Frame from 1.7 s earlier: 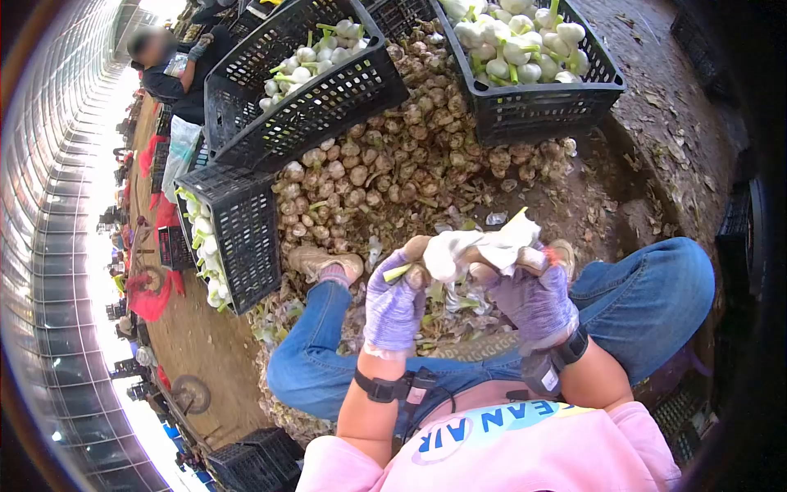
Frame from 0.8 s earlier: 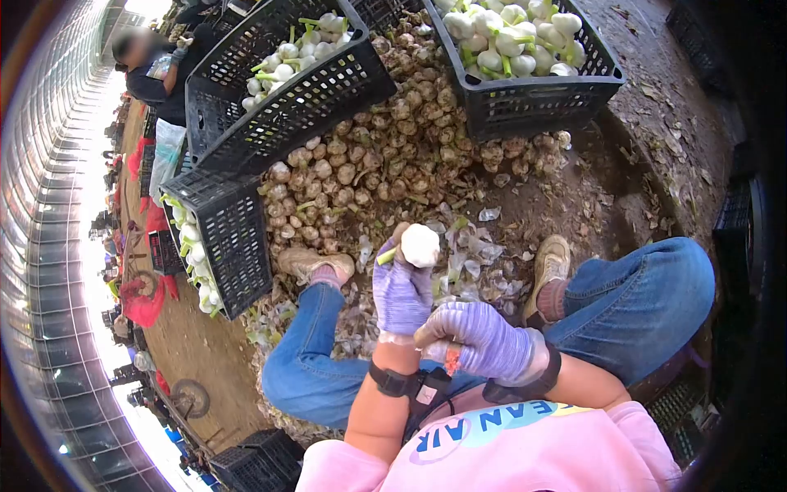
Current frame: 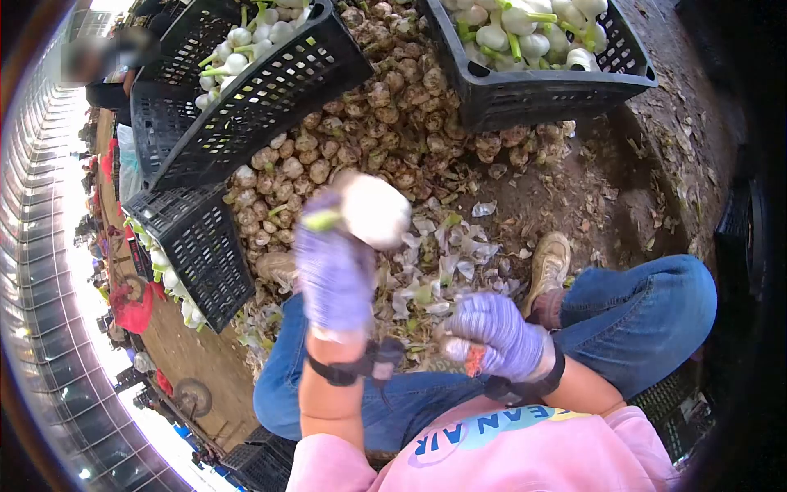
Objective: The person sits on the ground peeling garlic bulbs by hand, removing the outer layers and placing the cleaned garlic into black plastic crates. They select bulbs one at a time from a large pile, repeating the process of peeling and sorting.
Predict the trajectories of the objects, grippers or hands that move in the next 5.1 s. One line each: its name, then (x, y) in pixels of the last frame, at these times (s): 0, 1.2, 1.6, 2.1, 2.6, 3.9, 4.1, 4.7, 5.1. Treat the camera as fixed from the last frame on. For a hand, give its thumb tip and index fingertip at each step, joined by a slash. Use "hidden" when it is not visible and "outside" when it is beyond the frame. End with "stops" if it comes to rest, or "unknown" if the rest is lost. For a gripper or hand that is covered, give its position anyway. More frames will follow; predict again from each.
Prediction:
garlic bulb with thick stem: hidden (426, 339) (427, 371) (431, 356) (416, 378) hidden hidden hidden hidden
left hand: (333, 225)/(343, 183) (454, 363)/(410, 307) (455, 389)/(414, 342) (393, 363)/(430, 326) (426, 387)/(411, 319) (419, 184)/(402, 136) (349, 226)/(337, 217) (322, 259)/(315, 244) (347, 266)/(336, 250)
right hand: (444, 349)/(443, 334) (453, 329)/(447, 312) (457, 370)/(451, 353) (466, 346)/(448, 319) (494, 383)/(451, 359) (453, 322)/(449, 304) (447, 300)/(447, 302) (423, 289)/(426, 276) (427, 305)/(426, 293)

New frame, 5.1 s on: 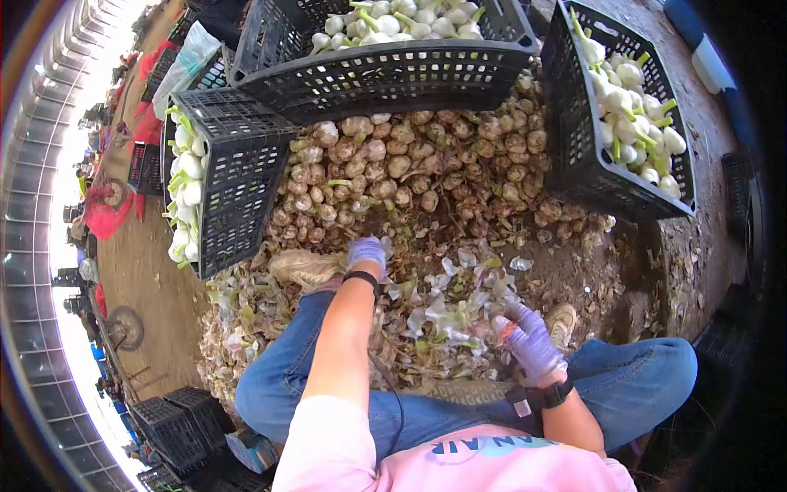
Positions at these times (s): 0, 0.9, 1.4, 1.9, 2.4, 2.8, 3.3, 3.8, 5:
garlic bulb with thin stem: hidden (539, 393) (540, 392) (523, 385) (531, 388) (528, 386) (529, 383) (506, 381) (484, 341)
left hand: (380, 267)/(373, 248) (541, 420)/(541, 374) (549, 420)/(540, 358) (505, 360)/(514, 342) (537, 418)/(524, 355) (538, 413)/(526, 362) (507, 392)/(512, 379) (489, 398)/(483, 364) (469, 344)/(480, 320)
right hand: (498, 324)/(493, 314) (566, 385)/(555, 363) (561, 393)/(548, 372) (569, 391)/(546, 379) (570, 376)/(573, 338) (542, 379)/(540, 359) (607, 353)/(599, 340) (603, 375)/(594, 357) (512, 437)/(510, 430)

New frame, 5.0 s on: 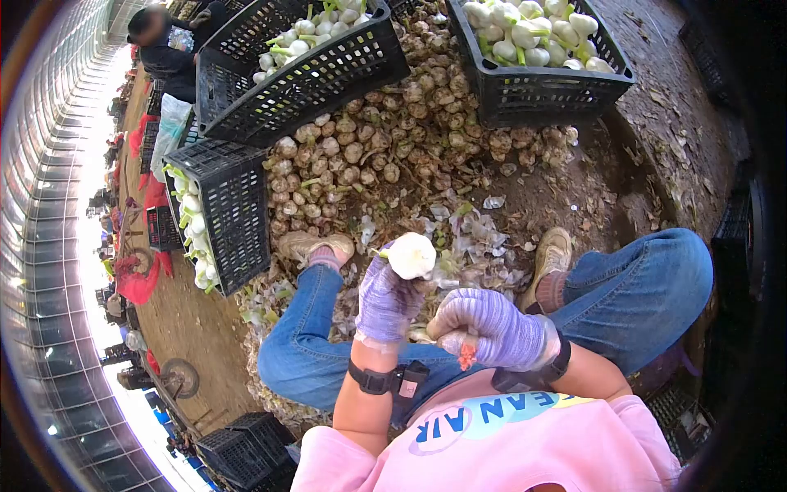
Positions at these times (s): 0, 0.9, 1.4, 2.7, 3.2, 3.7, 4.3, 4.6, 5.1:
garlic bulb with long green stem: hidden hidden (421, 198) (440, 272) (441, 267) (419, 272) (403, 223) outside hidden
left hand: (391, 258)/(404, 240) (430, 179)/(420, 164) (429, 216)/(416, 180) (412, 259)/(434, 240) (434, 273)/(423, 241) (387, 283)/(391, 240) (380, 234)/(389, 217) (401, 86)/(396, 69) (446, 178)/(439, 177)
right hand: (446, 339)/(440, 330) (469, 232)/(459, 225) (454, 249)/(455, 233) (518, 247)/(468, 241) (508, 247)/(475, 234) (476, 285)/(477, 232) (454, 291)/(456, 275) (471, 259)/(470, 246) (484, 218)/(478, 208)

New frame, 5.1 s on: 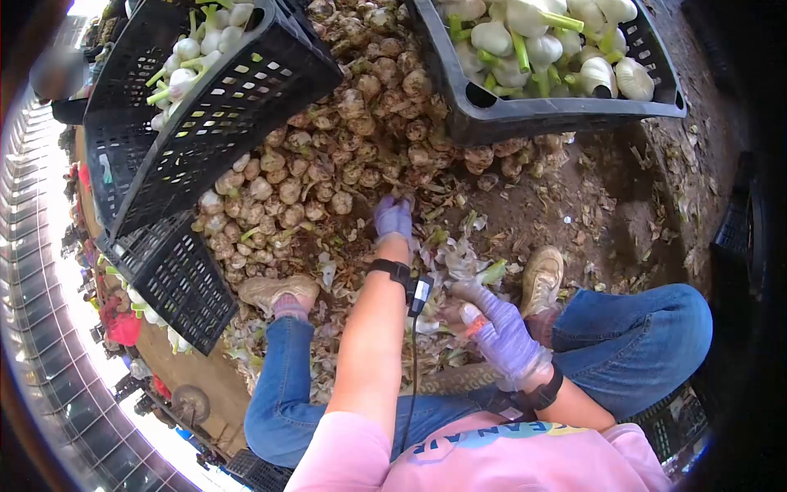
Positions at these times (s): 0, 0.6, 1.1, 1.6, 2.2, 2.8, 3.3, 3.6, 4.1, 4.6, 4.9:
small purplish garlic bulb: hidden (427, 411) (415, 446) (419, 450) (419, 448) (423, 446) (422, 432) (418, 419) (419, 419) (414, 425) (422, 446)
left hand: (411, 199)/(401, 194) (451, 416)/(429, 381) (446, 445)/(394, 433) (449, 476)/(394, 411) (407, 479)/(414, 401) (419, 481)/(418, 405) (439, 462)/(410, 399) (410, 451)/(404, 383) (379, 422)/(409, 388) (411, 434)/(405, 403) (422, 446)/(416, 437)
right hand: (465, 318)/(456, 294) (454, 429)/(442, 383) (450, 446)/(434, 424) (451, 449)/(440, 428) (449, 450)/(443, 430) (440, 451)/(439, 427) (449, 436)/(441, 411) (444, 417)/(439, 398) (482, 405)/(452, 401) (490, 417)/(466, 396) (447, 448)/(443, 408)

